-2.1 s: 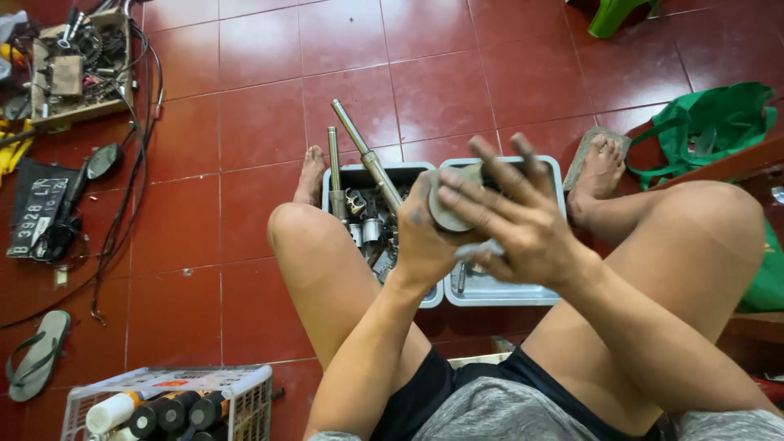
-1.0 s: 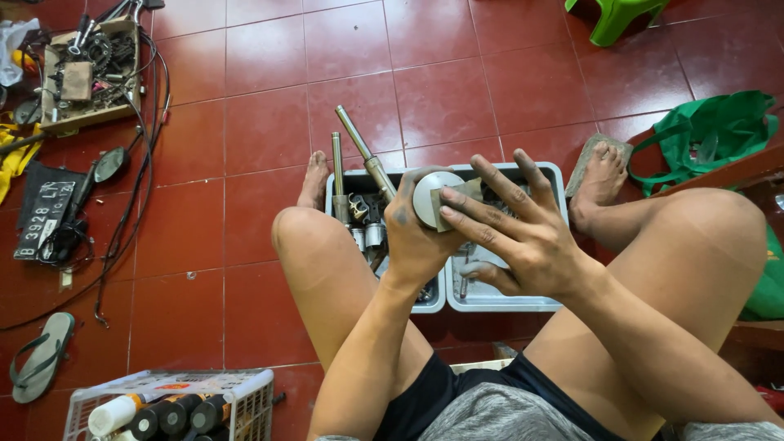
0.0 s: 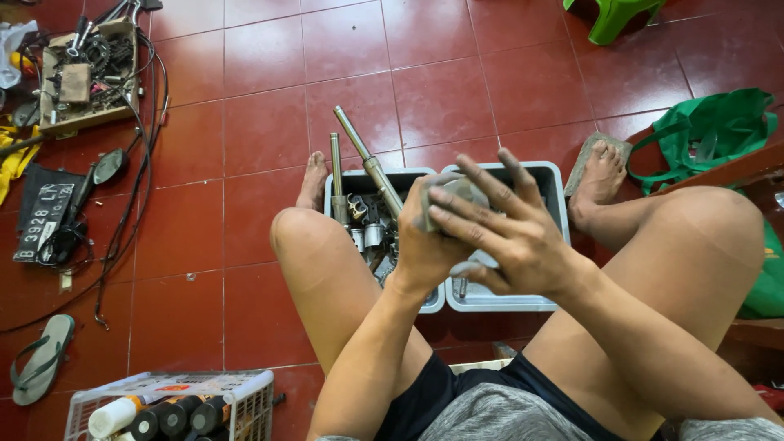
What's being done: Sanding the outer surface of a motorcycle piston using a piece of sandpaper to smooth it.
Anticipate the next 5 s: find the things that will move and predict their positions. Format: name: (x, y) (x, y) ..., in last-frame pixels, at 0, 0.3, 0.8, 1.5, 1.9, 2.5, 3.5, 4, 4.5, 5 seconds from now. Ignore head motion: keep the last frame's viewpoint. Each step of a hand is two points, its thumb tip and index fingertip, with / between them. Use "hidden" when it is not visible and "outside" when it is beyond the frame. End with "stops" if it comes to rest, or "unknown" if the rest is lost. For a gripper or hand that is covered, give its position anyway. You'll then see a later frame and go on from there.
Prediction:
silver motorcycle piston: (458, 206) (429, 194) (453, 215) (452, 213) (451, 212) (445, 207) (454, 210) (430, 206) (460, 217) (432, 208)
small piece of sandpaper: (442, 202) (442, 218) (460, 186) (465, 189) (458, 195) (435, 228) (430, 215) (452, 202) (432, 212) (457, 204)
left hand: (484, 224)/(472, 184) (459, 203)/(434, 168) (489, 232)/(455, 179) (482, 230)/(452, 178) (490, 237)/(457, 181) (471, 214)/(448, 178) (479, 222)/(442, 178) (474, 223)/(434, 175) (489, 227)/(477, 205) (476, 227)/(436, 177)
right hand: (448, 276)/(432, 214) (456, 285)/(432, 226) (474, 248)/(452, 187) (476, 254)/(455, 189) (472, 270)/(445, 205) (458, 301)/(429, 238) (460, 297)/(429, 229) (469, 277)/(442, 208) (462, 290)/(432, 223) (482, 284)/(449, 211)

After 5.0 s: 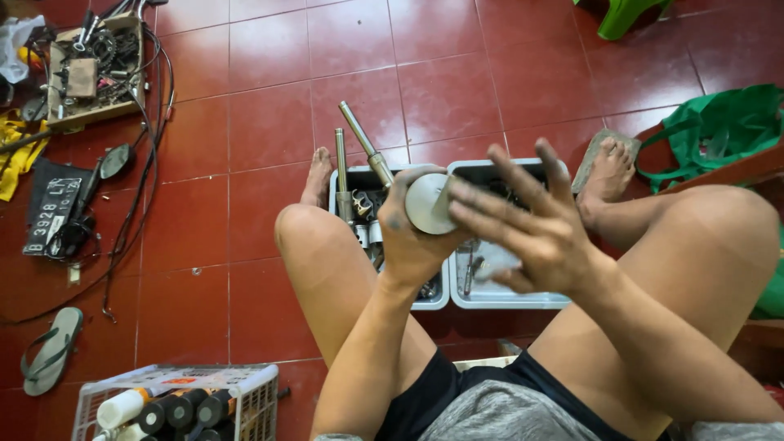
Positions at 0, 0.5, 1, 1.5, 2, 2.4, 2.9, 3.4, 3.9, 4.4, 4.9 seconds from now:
silver motorcycle piston: (434, 203) (439, 204) (459, 214) (450, 215) (444, 220) (455, 216) (440, 224) (465, 228) (441, 225) (441, 220) (460, 212)
small piece of sandpaper: (459, 200) (440, 224) (427, 215) (468, 204) (439, 240) (431, 225) (459, 220) (439, 221) (462, 221) (436, 246) (480, 210)
left hand: (478, 223)/(439, 172) (470, 219)/(446, 176) (497, 236)/(469, 187) (492, 235)/(454, 183) (478, 227)/(449, 184) (481, 221)/(454, 182) (484, 241)/(448, 185) (495, 240)/(474, 197) (488, 244)/(446, 186) (466, 226)/(444, 181) (493, 243)/(473, 192)
right hand: (484, 280)/(451, 207) (471, 300)/(436, 236) (467, 297)/(433, 223) (482, 286)/(456, 201) (465, 325)/(439, 248) (461, 319)/(431, 244) (497, 290)/(461, 222) (470, 316)/(436, 240) (495, 291)/(465, 219) (459, 317)/(437, 255) (491, 237)/(488, 220)

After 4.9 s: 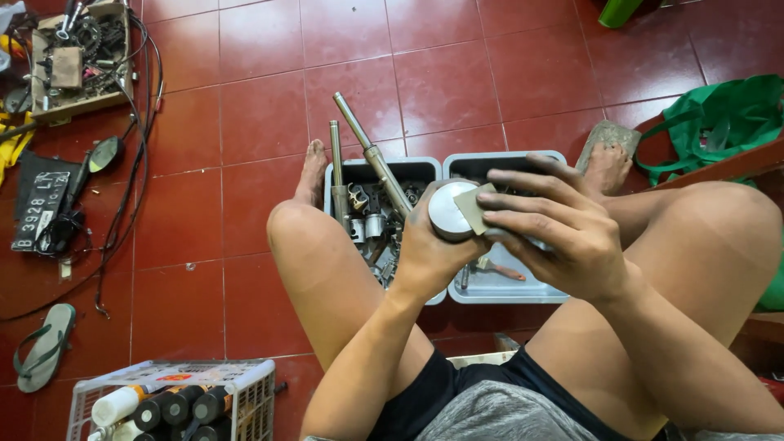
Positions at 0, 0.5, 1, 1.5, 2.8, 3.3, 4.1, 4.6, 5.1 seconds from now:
silver motorcycle piston: (457, 211) (452, 207) (460, 202) (450, 185) (435, 174) (441, 157) (437, 174) stops
small piece of sandpaper: (477, 208) (540, 181) (522, 171) (492, 170) (449, 150) (453, 165) (428, 197) (417, 192) (417, 195)
left hand: (490, 242)/(470, 189) (416, 190)/(455, 168) (502, 226)/(451, 162) (490, 210)/(450, 143) (405, 138)/(439, 140) (402, 132)/(451, 120) (410, 141)/(449, 144) stops
right hand: (488, 236)/(485, 219) (571, 167)/(564, 159) (552, 182)/(546, 164) (532, 203)/(510, 178) (471, 177)/(448, 165) (488, 184)/(474, 174) (449, 229)/(431, 221) (444, 224)/(415, 224) (441, 216)/(417, 213)

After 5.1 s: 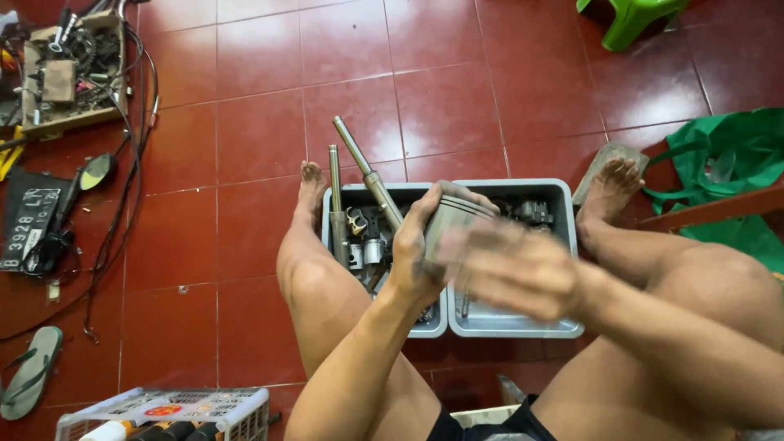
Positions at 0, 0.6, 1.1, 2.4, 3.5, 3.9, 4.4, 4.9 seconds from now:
silver motorcycle piston: (458, 225) (462, 218) (467, 201) (452, 221) stops
small piece of sandpaper: (441, 255) (466, 223) (487, 195) hidden hidden hidden hidden hidden
left hand: (433, 187)/(474, 198) (428, 184)/(464, 179) (455, 192)/(466, 162) (422, 204)/(447, 184) (420, 203)/(444, 184) (419, 200)/(443, 182) (413, 199)/(446, 183) (412, 199)/(438, 180)
right hand: (466, 279)/(441, 274) (508, 243)/(472, 228) (506, 208)/(497, 197) (493, 260)/(454, 254) (483, 265)/(449, 264) (495, 245)/(455, 243) (471, 286)/(434, 285) (498, 227)/(467, 223)

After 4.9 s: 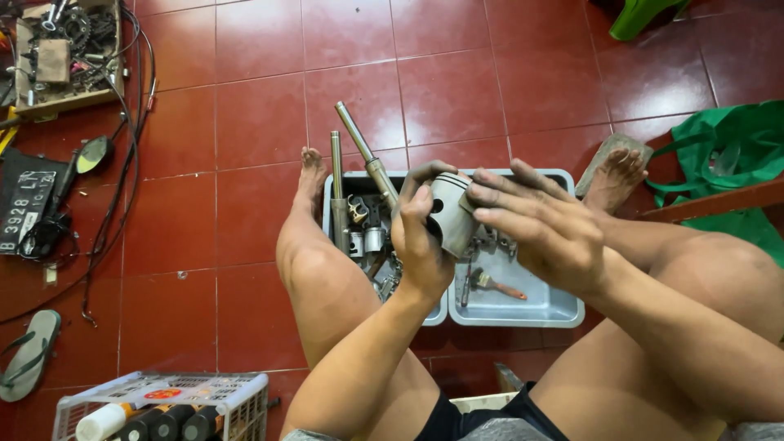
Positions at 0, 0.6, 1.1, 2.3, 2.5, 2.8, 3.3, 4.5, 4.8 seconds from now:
silver motorcycle piston: (453, 213) (453, 216) (466, 200) (474, 215) (481, 217) (482, 220) (480, 217) (469, 217) (472, 216)
small piece of sandpaper: hidden hidden hidden hidden (461, 252) (456, 259) hidden (490, 195) (492, 186)
left hand: (416, 188)/(443, 169) (418, 191)/(445, 173) (474, 216)/(471, 153) (492, 226)/(489, 172) (498, 231)/(482, 162) (503, 230)/(478, 155) (494, 241)/(472, 155) (482, 233)/(471, 171) (482, 232)/(472, 170)
right hand: (504, 216)/(473, 212) (502, 236)/(469, 219) (524, 177)/(488, 178) (521, 248)/(494, 247) (499, 276)/(462, 270) (496, 284)/(456, 274) (524, 222)/(507, 211) (514, 230)/(500, 207) (518, 212)/(501, 201)

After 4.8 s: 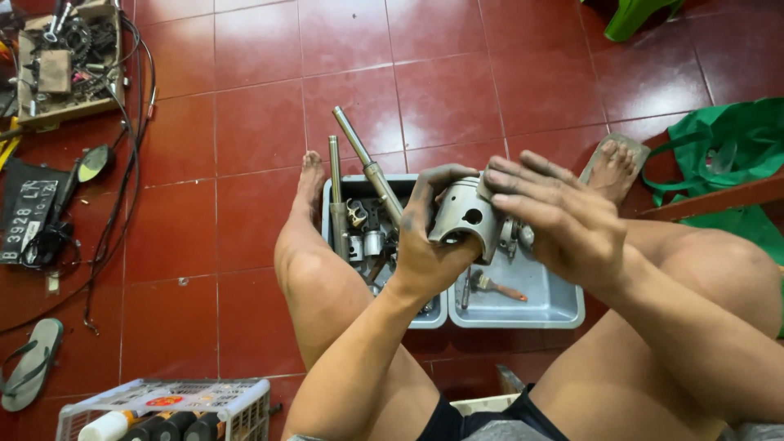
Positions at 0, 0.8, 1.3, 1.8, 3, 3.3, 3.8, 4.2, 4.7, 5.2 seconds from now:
silver motorcycle piston: (468, 218) (475, 216) (479, 206) (468, 200) stops
small piece of sandpaper: (488, 187) hidden hidden (489, 186) hidden hidden (455, 240) (456, 236) (458, 231) hidden
left hand: (478, 234)/(467, 172) (502, 231)/(484, 181) (496, 227)/(485, 161) (490, 218)/(470, 150) (466, 218)/(474, 153) (468, 213)/(474, 155) (481, 216)/(479, 155) (461, 220)/(474, 158) (476, 226)/(478, 152) (467, 217)/(476, 156)
right hand: (514, 214)/(497, 202) (519, 243)/(478, 227) (535, 210)/(493, 203) (533, 200)/(496, 197) (525, 212)/(478, 209) (506, 217)/(486, 215) (498, 274)/(461, 256) (518, 215)/(480, 200) (500, 255)/(462, 250) (518, 210)/(477, 202)

